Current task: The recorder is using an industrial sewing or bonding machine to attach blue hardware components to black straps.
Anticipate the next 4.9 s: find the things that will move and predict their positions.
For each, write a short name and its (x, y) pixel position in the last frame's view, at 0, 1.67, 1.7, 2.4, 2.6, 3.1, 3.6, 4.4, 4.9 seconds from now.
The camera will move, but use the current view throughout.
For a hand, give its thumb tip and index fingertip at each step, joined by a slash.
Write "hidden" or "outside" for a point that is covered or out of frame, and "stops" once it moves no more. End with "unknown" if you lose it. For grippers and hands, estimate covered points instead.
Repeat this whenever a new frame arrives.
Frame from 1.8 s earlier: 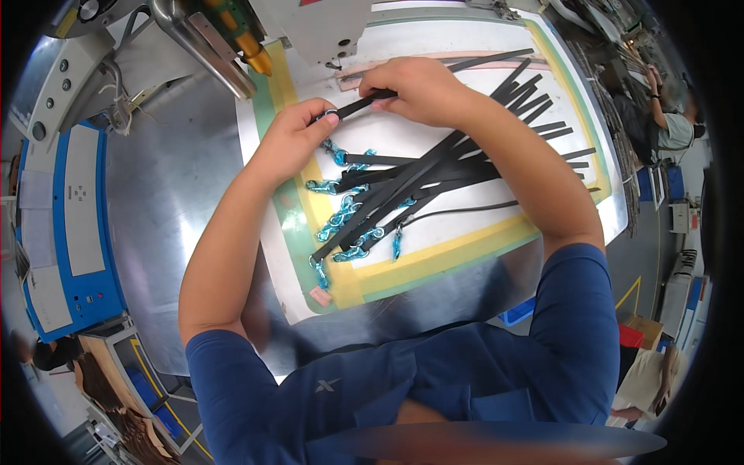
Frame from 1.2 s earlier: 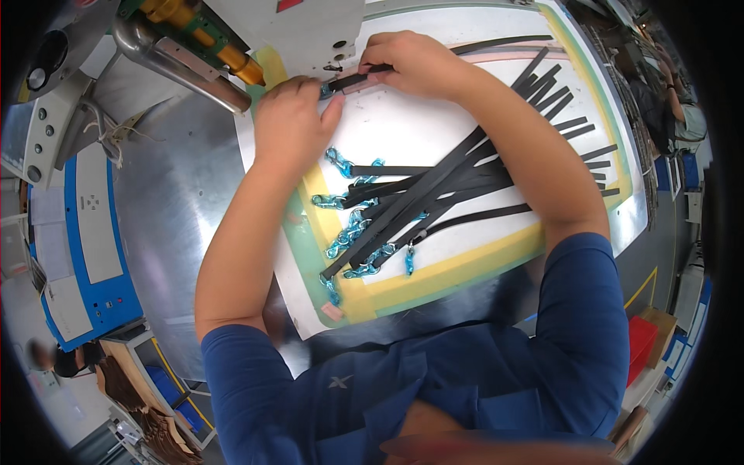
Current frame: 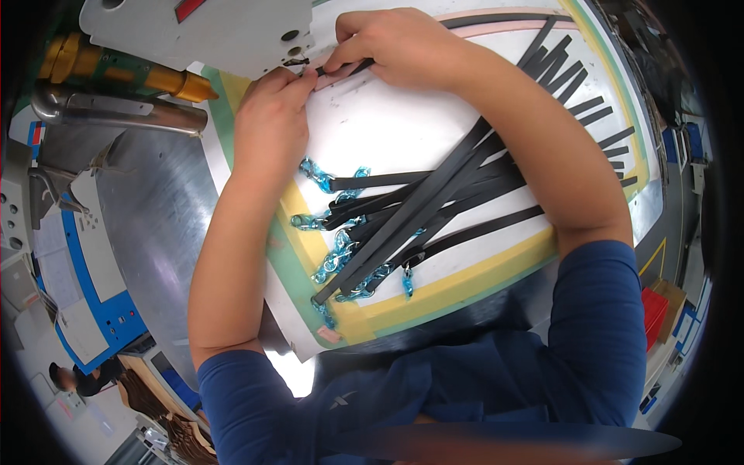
black strap with blue clasp: (456, 22) (434, 30) (434, 29) (446, 26) (418, 34) (444, 26) (447, 24) (447, 24) (441, 24)
left hand: (305, 87)/(312, 76) (289, 104)/(306, 75) (289, 103)/(306, 74) (295, 93)/(309, 65) (301, 99)/(311, 71) (308, 109)/(311, 90) (304, 111)/(294, 95) (324, 110)/(302, 74) (325, 110)/(303, 75)
right hand: (368, 54)/(335, 66) (550, 17)/(562, 4) (555, 19)/(567, 4) (584, 28)/(575, 20) outside (372, 79)/(345, 67) (375, 72)/(340, 63) (380, 72)/(343, 61) (376, 76)/(344, 63)

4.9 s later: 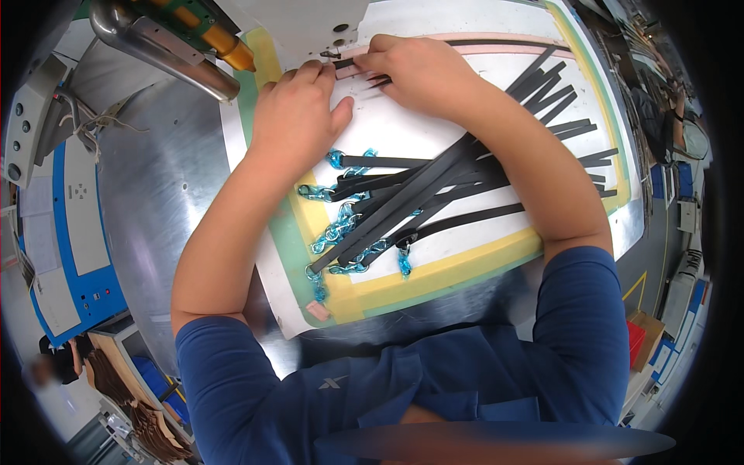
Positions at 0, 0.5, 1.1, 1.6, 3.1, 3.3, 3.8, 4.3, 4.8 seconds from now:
black strap with blue clasp: (453, 42) (456, 43) (458, 43) (482, 43) (429, 45) (427, 45) (405, 46) (410, 44) (402, 43)
left hand: (342, 101)/(326, 68) (344, 101)/(327, 68) (351, 92)/(337, 66) (355, 99)/(338, 69) (400, 88)/(372, 56) (398, 85)/(369, 57) (420, 82)/(388, 58) (444, 80)/(409, 47) (457, 78)/(420, 50)
right hand: (390, 79)/(364, 64) (389, 77)/(363, 63) (384, 77)/(371, 68) (431, 66)/(402, 54) (471, 64)/(441, 50) (468, 65)/(438, 51) (526, 58)/(501, 44) stops

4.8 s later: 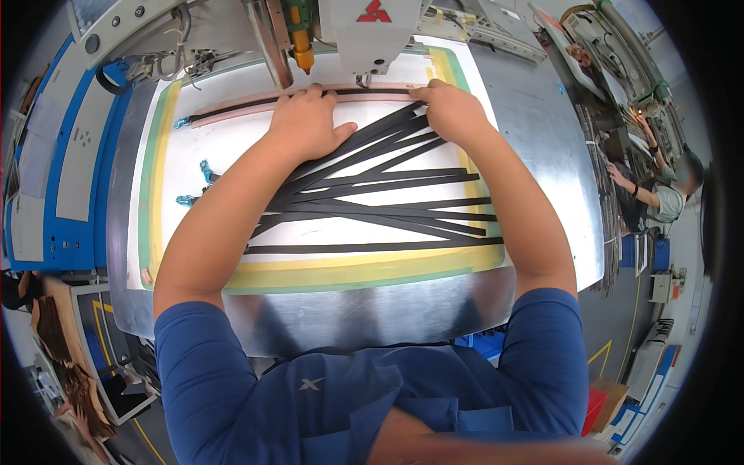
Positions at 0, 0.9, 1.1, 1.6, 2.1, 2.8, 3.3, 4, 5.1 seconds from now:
black strap with blue clasp: (309, 93) (282, 98) (279, 98) (273, 98) (301, 96) (307, 95) (309, 95) (307, 95) (303, 94)
left hand: (349, 125)/(328, 100) (384, 126)/(364, 96) (385, 126)/(364, 93) (371, 130)/(352, 93) (204, 137)/(193, 123) stops
right hand: (438, 109)/(415, 94) (425, 111)/(405, 95) (419, 116)/(400, 101) (409, 115)/(394, 95) (433, 126)/(424, 104) (423, 94)/(415, 76) (439, 112)/(423, 92) (427, 99)/(420, 90) (437, 110)/(429, 93)

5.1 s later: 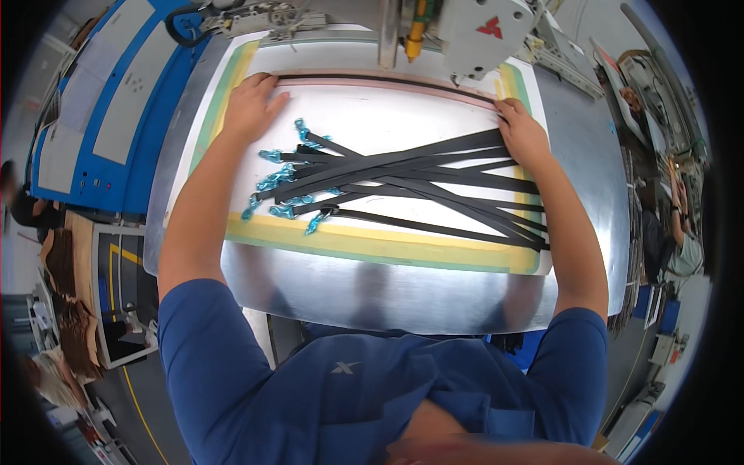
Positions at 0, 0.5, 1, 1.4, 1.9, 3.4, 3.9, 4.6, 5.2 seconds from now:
black strap with blue clasp: (386, 79) (440, 86) (461, 95) (472, 96) (492, 102) stops
bunch of black straps with blue clasps: (389, 174) (446, 180) (470, 186) (406, 174) (418, 172) stops
left hand: (284, 94)/(274, 77) (343, 95)/(327, 72) (388, 114)/(384, 87) (388, 123)/(390, 114) (402, 118)/(406, 88) (371, 101)/(376, 76) (384, 114)/(386, 82) (385, 112)/(385, 81) (396, 118)/(394, 93)
right hand: (503, 122)/(498, 105) (453, 210)/(450, 164) (486, 206)/(477, 164) (424, 210)/(421, 150) (437, 95)/(439, 91) (426, 110)/(417, 93) (423, 111)/(416, 92) (421, 111)/(413, 92) (434, 110)/(424, 92)

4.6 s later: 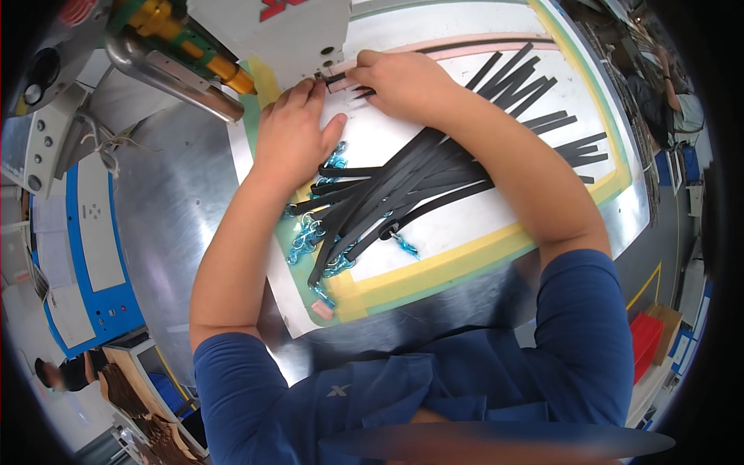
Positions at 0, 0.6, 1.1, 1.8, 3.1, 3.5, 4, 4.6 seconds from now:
black strap with blue clasp: (439, 48) (427, 51) (427, 64) (391, 64) (357, 76) (327, 87) (310, 92) (310, 93)
left hand: (336, 117)/(317, 82) (351, 118)/(334, 89) (362, 103)/(343, 83) (353, 100)/(336, 82) (336, 105)/(321, 91) (332, 116)/(317, 96) (318, 120)/(293, 105) (328, 114)/(309, 96)
right hand: (374, 95)/(355, 78) (387, 85)/(365, 70) (392, 64)/(369, 54) (421, 53)/(394, 41) (442, 52)/(409, 41) (462, 66)/(437, 51) stops

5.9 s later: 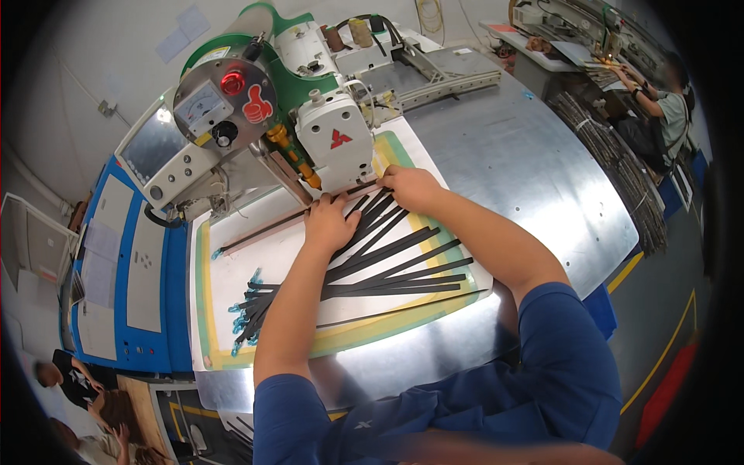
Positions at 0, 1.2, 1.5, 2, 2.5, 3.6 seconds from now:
black strap with blue clasp: (300, 213) (292, 216) (292, 216) (308, 207) (285, 243) (278, 302)
left hand: (356, 213)/(345, 196) (345, 209)/(336, 218) (348, 241)/(337, 234) (232, 250)/(222, 256) (209, 303)/(214, 309) (206, 384)/(212, 387)
right hand: (396, 191)/(384, 187) (311, 65)/(335, 55) (373, 51)/(389, 60) (462, 171)/(470, 170) (458, 171)/(457, 158) (365, 202)/(360, 194)

